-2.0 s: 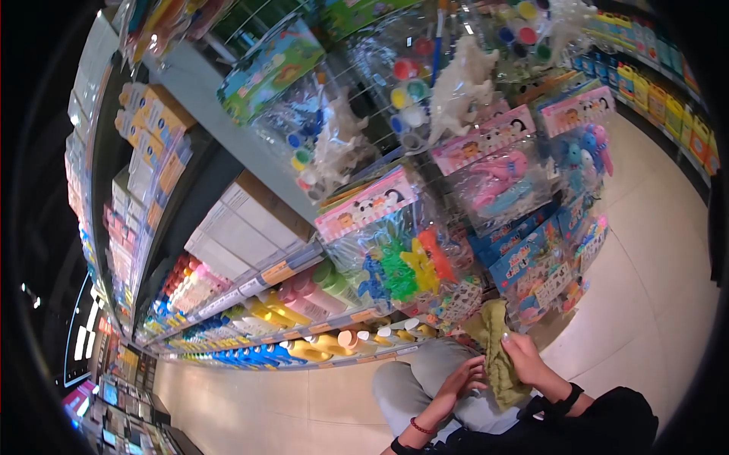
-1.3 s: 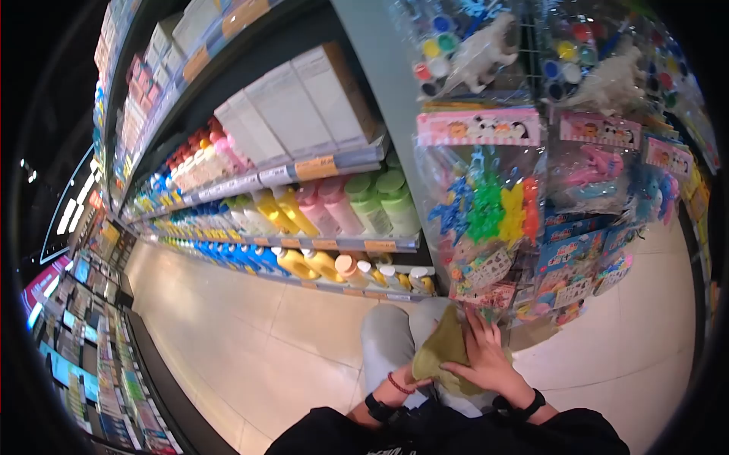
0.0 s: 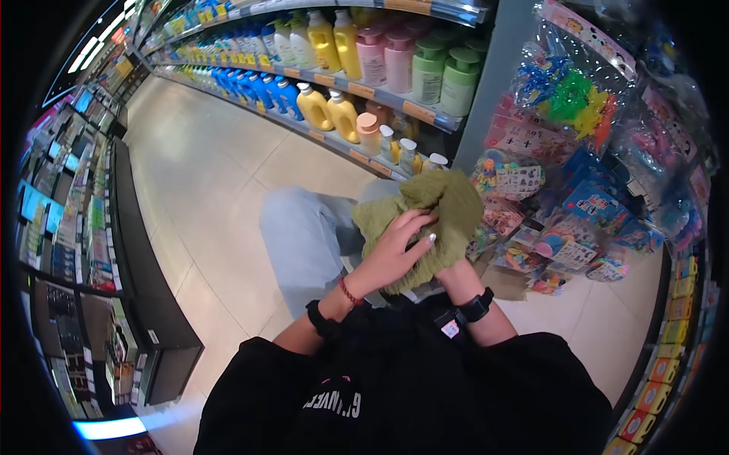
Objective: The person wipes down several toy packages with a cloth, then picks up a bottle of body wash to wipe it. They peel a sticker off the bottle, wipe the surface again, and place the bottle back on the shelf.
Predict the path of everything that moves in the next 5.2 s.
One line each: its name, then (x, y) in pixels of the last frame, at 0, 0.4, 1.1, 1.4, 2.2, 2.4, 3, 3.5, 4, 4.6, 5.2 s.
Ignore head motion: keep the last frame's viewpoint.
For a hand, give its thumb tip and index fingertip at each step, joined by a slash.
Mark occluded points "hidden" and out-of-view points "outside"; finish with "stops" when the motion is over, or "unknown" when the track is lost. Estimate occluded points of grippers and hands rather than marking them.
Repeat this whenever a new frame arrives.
green cloth: (433, 222) (420, 216) (452, 168) (427, 157) (413, 173) (411, 161) (425, 163) (380, 154) (376, 160) (379, 176) (428, 132)
yellow pump bottle with orange-striped tag: (434, 166) (434, 166) (434, 166) (423, 169) (400, 190) (394, 191) (389, 146) (381, 137) (372, 135) (370, 136) (380, 137)
left hand: (430, 244)/(432, 221) (426, 249)/(429, 230) (392, 154)/(402, 162) (409, 169)/(416, 174) (381, 142)/(390, 147) (390, 176)/(413, 169) (375, 169)/(390, 139) (380, 162)/(373, 122) (374, 155)/(367, 127) (363, 156)/(367, 130) (379, 157)/(371, 124)
right hand: (440, 210)/(421, 206) (448, 183)/(420, 179) (452, 160)/(449, 158) (429, 158)/(439, 149) (417, 170)/(426, 159) (412, 145)/(425, 142) (437, 134)/(441, 108) (375, 124)/(379, 104) (371, 135)/(372, 122) (378, 156)/(367, 143) (448, 104)/(455, 93)

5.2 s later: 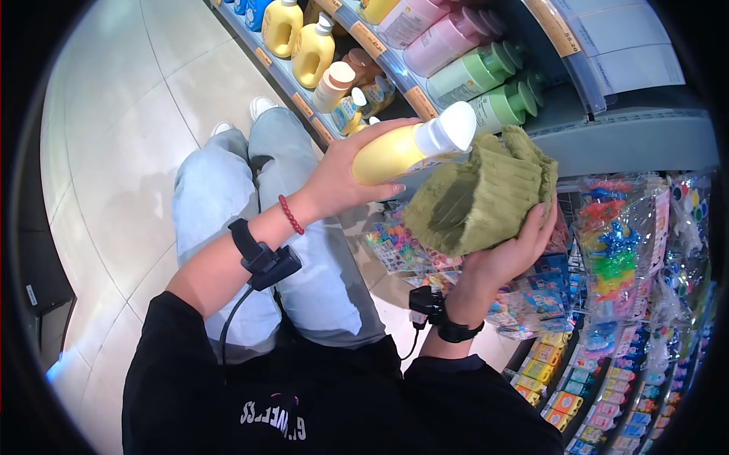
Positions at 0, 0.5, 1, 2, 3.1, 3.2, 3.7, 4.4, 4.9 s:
green cloth: (484, 196) (380, 148) (408, 231) (388, 233) (450, 216) (452, 205) (441, 204) (447, 213) (453, 221)
yellow pump bottle with orange-striped tag: (404, 148) (372, 112) (403, 186) (393, 177) (384, 167) (381, 164) (351, 160) (369, 170) (385, 184)
left hand: (402, 188)/(409, 126) (361, 117)/(383, 126) (390, 150)/(405, 185) (399, 161)/(398, 159) (386, 187)/(380, 141) (383, 184)/(377, 141) (348, 180)/(346, 133) (364, 185)/(364, 147) (357, 205)/(347, 189)
right hand: (543, 201)/(544, 179) (351, 193)/(373, 149) (447, 184)/(421, 150) (388, 186)/(397, 163) (454, 167)/(458, 144) (447, 162)/(450, 147) (422, 164)/(424, 137) (432, 172)/(436, 153) (393, 183)/(411, 180)

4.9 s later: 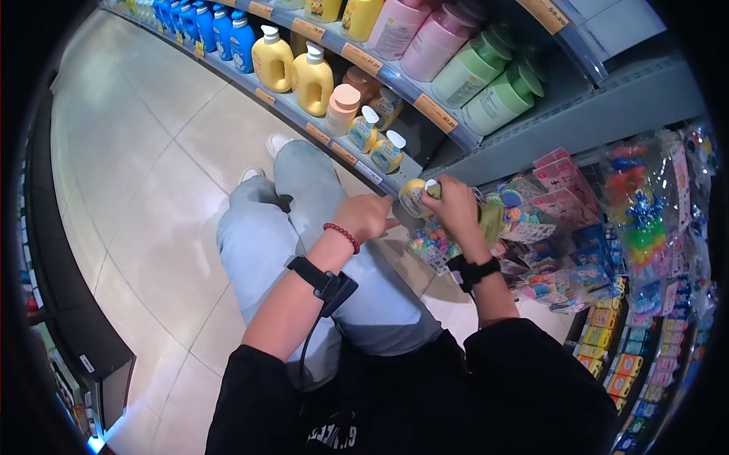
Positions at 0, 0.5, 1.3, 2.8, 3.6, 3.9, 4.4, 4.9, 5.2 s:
green cloth: (487, 218) (434, 197) (415, 172) (424, 191) (444, 201) (433, 205) (438, 225) (533, 134) (444, 159)
yellow pump bottle with orange-striped tag: (417, 197) (410, 169) hidden hidden hidden hidden hidden (406, 182) (406, 182)
yellow pump bottle with green-striped tag: (387, 152) (387, 152) (387, 152) (412, 210) (399, 159) (394, 162) (392, 162) (426, 193) (422, 191)
left hand: (395, 224)/(382, 210) (393, 228)/(381, 219) (387, 227)/(376, 216) (426, 225)/(415, 189) (420, 193)/(394, 154) (417, 190)/(391, 155) (410, 181)/(389, 150) (422, 212)/(412, 176) (431, 221)/(416, 179)
right hand: (424, 195)/(440, 187) (416, 166)/(428, 160) (402, 138)/(413, 125) (436, 181)/(434, 180) (445, 145)/(448, 127) (434, 160)/(440, 153) (437, 196)/(442, 186) (581, 141)/(555, 111) (474, 136)/(434, 134)

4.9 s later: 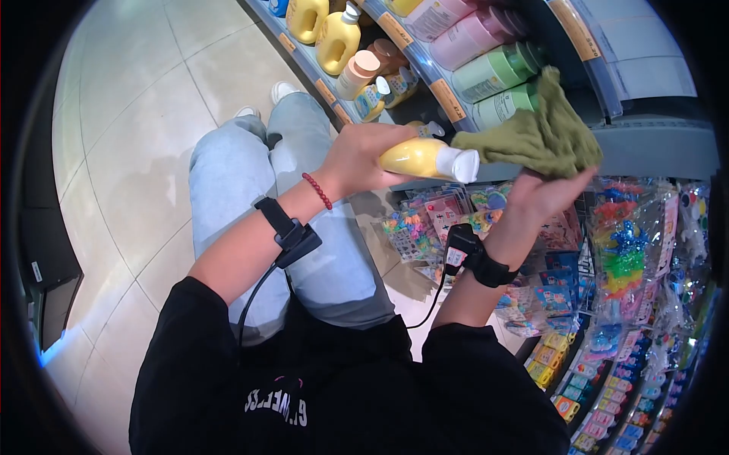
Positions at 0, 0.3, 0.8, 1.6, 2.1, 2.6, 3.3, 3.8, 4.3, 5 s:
green cloth: (541, 136) (452, 130) (402, 143) (397, 210) (396, 151) (405, 136) (453, 182) (457, 217) (441, 174) (413, 156)
yellow pump bottle with green-striped tag: (424, 159) (421, 156) (383, 132) (390, 148) (375, 132) (387, 154) (405, 197) (403, 217) (410, 154) (403, 135)
left hand: (414, 176)/(415, 137) (422, 186)/(417, 143) (385, 114)/(394, 112) (393, 116)/(394, 122) (356, 102)/(391, 112) (375, 103)/(408, 120) (405, 135)/(432, 173) (422, 156)/(445, 191) (389, 157)/(374, 152) (356, 193)/(353, 184)
right hand: (585, 154)/(567, 123) (487, 117)/(449, 105) (401, 147)/(408, 113) (417, 161)/(405, 145) (349, 166)/(358, 138) (416, 125)/(417, 117) (460, 150)/(448, 139) (453, 207)/(444, 165) (428, 142)/(445, 139) (413, 129)/(427, 131)

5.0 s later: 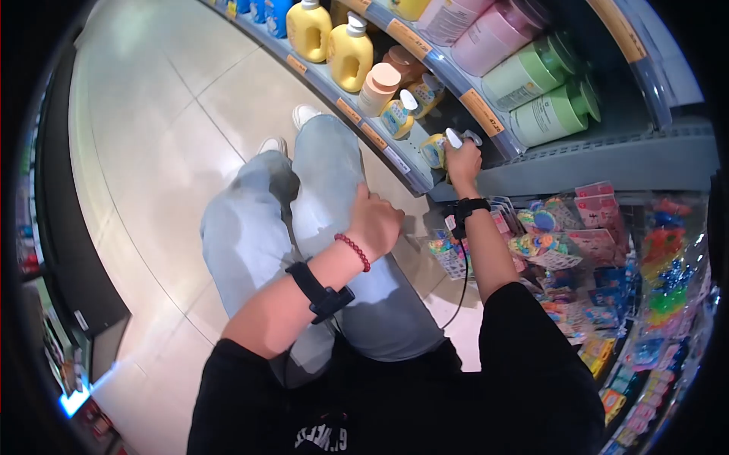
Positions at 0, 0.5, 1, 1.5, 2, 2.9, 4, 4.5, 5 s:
green cloth: (451, 173) (457, 188) (465, 212) (554, 305) (597, 400) (602, 364) (517, 230) (493, 259) (493, 234)
yellow pump bottle with green-striped tag: (399, 116) (401, 113) (447, 184) (538, 302) (585, 388) (580, 344) (457, 239) (438, 222) (442, 238)
left hand: (396, 231)/(392, 220) (397, 232)/(393, 214) (429, 188)/(415, 150) (497, 302)/(508, 269) (574, 379)/(574, 335) (562, 347)/(563, 308) (437, 228)/(456, 200) (413, 210)/(447, 195) (425, 224)/(445, 196)
right hand: (447, 143)/(462, 143) (400, 106)/(415, 105) (468, 187)/(477, 174) (567, 278)/(577, 254) (613, 388)/(621, 383) (565, 369)/(588, 366) (477, 264)/(499, 242) (443, 286)/(447, 261) (482, 247)/(494, 238)

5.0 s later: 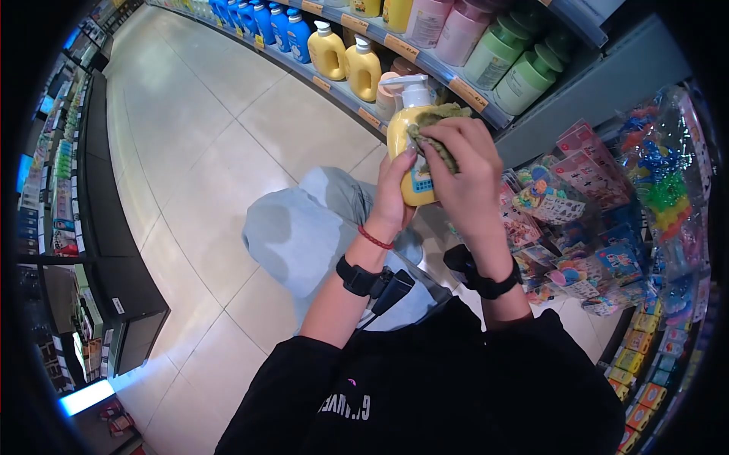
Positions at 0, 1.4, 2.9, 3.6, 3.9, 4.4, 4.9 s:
green cloth: (440, 131) (409, 159) (445, 183) (441, 207) (506, 120) (456, 108) (472, 126)
yellow pump bottle with green-striped tag: (412, 148) (403, 130) (415, 147) (411, 147) (437, 163) (444, 177) (442, 173)
left hand: (404, 148)/(423, 137) (359, 140)/(415, 133) (374, 138)/(414, 142) (395, 141)/(402, 133) (416, 151)/(434, 149) (443, 168)/(440, 157) (449, 175)/(432, 157)
right hand: (437, 144)/(439, 131) (406, 195)/(401, 167) (428, 163)/(427, 134) (437, 159)/(443, 165) (529, 111)/(504, 100) (454, 113)/(456, 105) (466, 118)/(475, 137)

